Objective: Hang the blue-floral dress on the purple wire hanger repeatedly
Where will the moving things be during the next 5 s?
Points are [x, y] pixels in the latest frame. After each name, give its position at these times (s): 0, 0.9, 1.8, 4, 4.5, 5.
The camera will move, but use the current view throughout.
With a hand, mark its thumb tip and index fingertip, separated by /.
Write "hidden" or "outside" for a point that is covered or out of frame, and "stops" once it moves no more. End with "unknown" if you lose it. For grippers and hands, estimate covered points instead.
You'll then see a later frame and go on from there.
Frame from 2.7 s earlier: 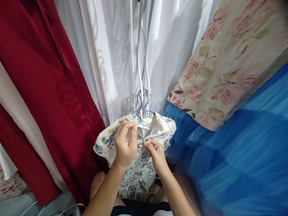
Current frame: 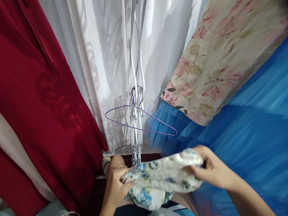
white dress with blue floral print: [158, 178] [143, 147] [145, 149] [123, 164] [138, 148] [134, 149]
purple wire hanger: [137, 118] [137, 118] [137, 118] [158, 143] [155, 115] [144, 119]
left hand: [136, 177]/[127, 183] [103, 132]/[106, 131] [114, 112]/[111, 107] unknown
right hand: [188, 168]/[194, 170] [154, 119]/[149, 119] [152, 120]/[148, 123] [157, 172]/[169, 134] [168, 135]/[170, 107] [160, 136]/[156, 106]

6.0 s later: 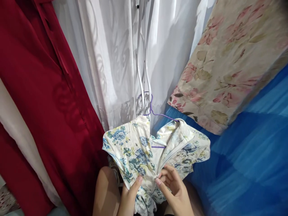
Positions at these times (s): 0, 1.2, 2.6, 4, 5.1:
white dress with blue floral print: [151, 159] [150, 160] [154, 153] [158, 158] [181, 183]
left hand: [139, 176]/[134, 166] [135, 177]/[128, 170] [153, 177]/[153, 178] [125, 151]/[125, 149] [184, 170]/[187, 174]
right hand: [158, 179]/[161, 168] [162, 177]/[164, 191] [158, 124]/[158, 130] [156, 154]/[161, 163] [176, 163]/[175, 160]

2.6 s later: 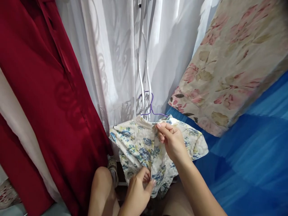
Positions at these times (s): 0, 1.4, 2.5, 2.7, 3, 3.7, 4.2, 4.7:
white dress with blue floral print: [153, 153] [157, 158] [179, 185] [171, 199] [159, 196] [164, 180] [140, 163] [143, 160]
left hand: [152, 177]/[152, 178] [124, 151]/[125, 148] [183, 171]/[185, 175] [173, 169]/[176, 175] [151, 184]/[157, 182] [119, 153]/[121, 150] [109, 134]/[112, 132] [125, 125]/[129, 123]
right hand: [158, 124]/[157, 130] [155, 154]/[160, 164] [176, 164]/[175, 161] [171, 176]/[160, 183] [165, 175]/[157, 184] [183, 162]/[177, 154] [164, 142]/[160, 131] [167, 141]/[165, 139]

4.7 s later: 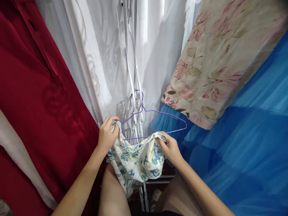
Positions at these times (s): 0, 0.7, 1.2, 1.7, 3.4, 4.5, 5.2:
white dress with blue floral print: [136, 159] [153, 161] [151, 159] [152, 154] hidden [130, 161] [134, 155]
purple wire hanger: [145, 123] [145, 123] [145, 123] [145, 123] hidden [132, 118] [132, 118]
left hand: [117, 125]/[120, 122] [117, 126]/[118, 124] [118, 129]/[120, 123] [109, 136]/[109, 132] unknown
right hand: [159, 138]/[158, 136] [188, 137]/[184, 138] unknown

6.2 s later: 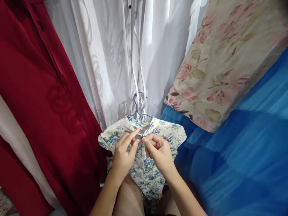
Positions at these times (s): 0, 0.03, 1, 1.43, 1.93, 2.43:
white dress with blue floral print: [143, 156] [144, 156] [144, 166] [157, 187] [180, 196] [166, 159]
right hand: [143, 138]/[145, 146] [144, 138]/[146, 146] [144, 168]/[147, 172] [158, 186]/[152, 183] [176, 183]/[179, 189] [178, 119]/[177, 119]

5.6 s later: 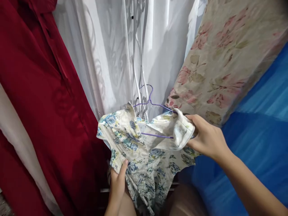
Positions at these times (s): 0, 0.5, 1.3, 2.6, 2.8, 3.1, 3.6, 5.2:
white dress with blue floral print: [146, 156] [152, 166] [149, 163] [155, 160] [154, 157] [151, 148] [159, 156] [186, 188]
purple wire hanger: [150, 117] [150, 130] [152, 122] stops
left hand: [125, 162]/[120, 155] [131, 177]/[128, 169] [137, 194]/[125, 187] [153, 131]/[155, 129] [146, 125]/[147, 127] [110, 121]/[111, 123] [136, 156]/[136, 156] unknown
right hand: [182, 135]/[181, 120] [190, 146]/[185, 127] [148, 180]/[152, 193] [159, 132]/[160, 138] [154, 133]/[156, 138] [150, 147]/[154, 153] [171, 157]/[175, 165] [179, 166]/[174, 172]

